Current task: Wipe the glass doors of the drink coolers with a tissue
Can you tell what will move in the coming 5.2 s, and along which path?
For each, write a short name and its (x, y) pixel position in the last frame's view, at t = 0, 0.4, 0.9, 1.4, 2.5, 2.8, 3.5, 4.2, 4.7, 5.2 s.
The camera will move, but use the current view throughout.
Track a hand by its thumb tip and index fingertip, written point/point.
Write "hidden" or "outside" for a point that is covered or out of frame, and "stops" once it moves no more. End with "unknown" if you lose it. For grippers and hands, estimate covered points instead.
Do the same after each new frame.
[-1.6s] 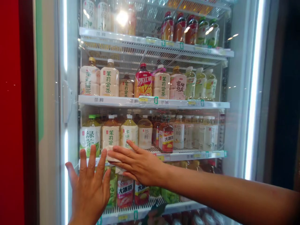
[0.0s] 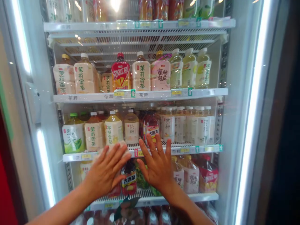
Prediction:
white tissue: (118, 149) (118, 148) (107, 142) (103, 145) (116, 154) (138, 164) (154, 131) (141, 115) (114, 96) (101, 99)
left hand: (129, 169)/(132, 147) (125, 168)/(131, 150) (124, 169)/(120, 148) (121, 177)/(114, 153) (128, 185)/(131, 160) (146, 195)/(154, 166) (167, 174)/(174, 145) (150, 151)/(158, 124) (131, 128)/(131, 97) (126, 130)/(117, 99)
right hand: (138, 157)/(140, 139) (139, 157)/(140, 141) (142, 169)/(142, 155) (142, 169)/(143, 155) (140, 170)/(140, 157) (173, 157)/(181, 144) (180, 156)/(190, 142) (181, 156)/(190, 143) (180, 156)/(188, 143) (154, 122)/(160, 100)

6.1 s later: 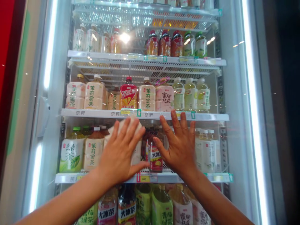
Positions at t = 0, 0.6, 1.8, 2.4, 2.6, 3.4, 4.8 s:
white tissue: (126, 131) (124, 147) (106, 162) (121, 134) (125, 142) (138, 135) (109, 188)
left hand: (149, 166)/(143, 130) (142, 183)/(144, 149) (123, 191)/(119, 155) (136, 175)/(138, 142) (142, 186)/(141, 147) (157, 180)/(154, 143) (126, 223)/(122, 189)

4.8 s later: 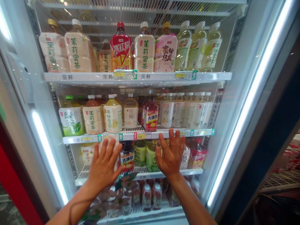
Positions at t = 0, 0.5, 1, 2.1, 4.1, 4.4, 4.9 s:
white tissue: (109, 144) (110, 161) (123, 152) (138, 143) (177, 127) (202, 122) (211, 87)
left hand: (125, 164)/(119, 143) (123, 174)/(121, 157) (137, 169)/(138, 151) (150, 161)/(150, 142) (180, 160)/(187, 136) (155, 140)/(160, 116) (139, 114)/(139, 82)

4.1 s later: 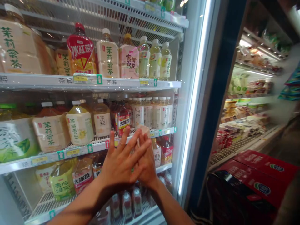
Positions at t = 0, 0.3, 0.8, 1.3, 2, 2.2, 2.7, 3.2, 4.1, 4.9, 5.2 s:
white tissue: (143, 132) (163, 125) (164, 95) (102, 64) outside (9, 87) outside outside (51, 23) (138, 128) (114, 149)
left hand: (148, 165)/(151, 141) (122, 149)/(123, 124) (101, 124)/(94, 91) (63, 110)/(50, 73) (50, 137)/(25, 107) (52, 145)/(29, 119) (56, 158)/(37, 137) (55, 163)/(36, 142) (51, 166)/(33, 145) (88, 179)/(75, 167) (88, 174)/(78, 163)

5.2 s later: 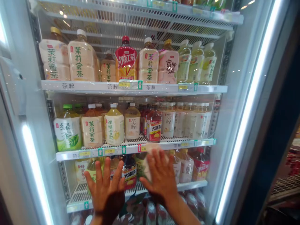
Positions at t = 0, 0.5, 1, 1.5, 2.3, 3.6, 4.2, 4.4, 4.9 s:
white tissue: (152, 153) (196, 154) (199, 156) (206, 155) (138, 185) (141, 192) (183, 157) (184, 159) (198, 174)
left hand: (124, 174)/(121, 163) (123, 176)/(121, 164) (123, 175)/(121, 163) (121, 176)/(121, 164) (113, 194)/(115, 181) (117, 205)/(114, 196) (142, 188)/(147, 177) (151, 182)/(159, 173) (150, 183)/(157, 174)
right hand: (144, 174)/(153, 154) (166, 172)/(182, 156) (172, 171)/(189, 156) (178, 170)/(196, 156) (119, 202)/(129, 183) (128, 204)/(134, 187) (165, 175)/(181, 161) (167, 177)/(182, 163) (180, 182)/(198, 169)

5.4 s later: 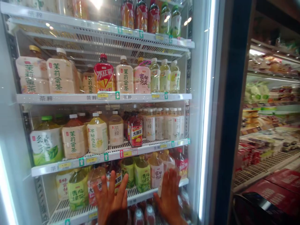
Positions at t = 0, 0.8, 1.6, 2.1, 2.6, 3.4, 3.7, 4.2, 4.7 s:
white tissue: (171, 173) (97, 136) (43, 100) (50, 60) (88, 78) (158, 75) (138, 112) (147, 105) (152, 141)
left hand: (126, 188)/(126, 177) (72, 179)/(64, 166) (42, 184)/(26, 168) (56, 170)/(43, 153) (82, 149)/(69, 129) (115, 147)/(115, 128) (115, 148)/(115, 129) (112, 156)/(113, 139) (107, 173)/(108, 157)
right hand: (154, 185)/(167, 168) (91, 179)/(91, 143) (47, 148)/(35, 109) (57, 111)/(47, 69) (95, 119)/(80, 81) (146, 105)/(153, 76) (149, 139)/(137, 118) (142, 136)/(141, 110) (131, 168)/(147, 148)

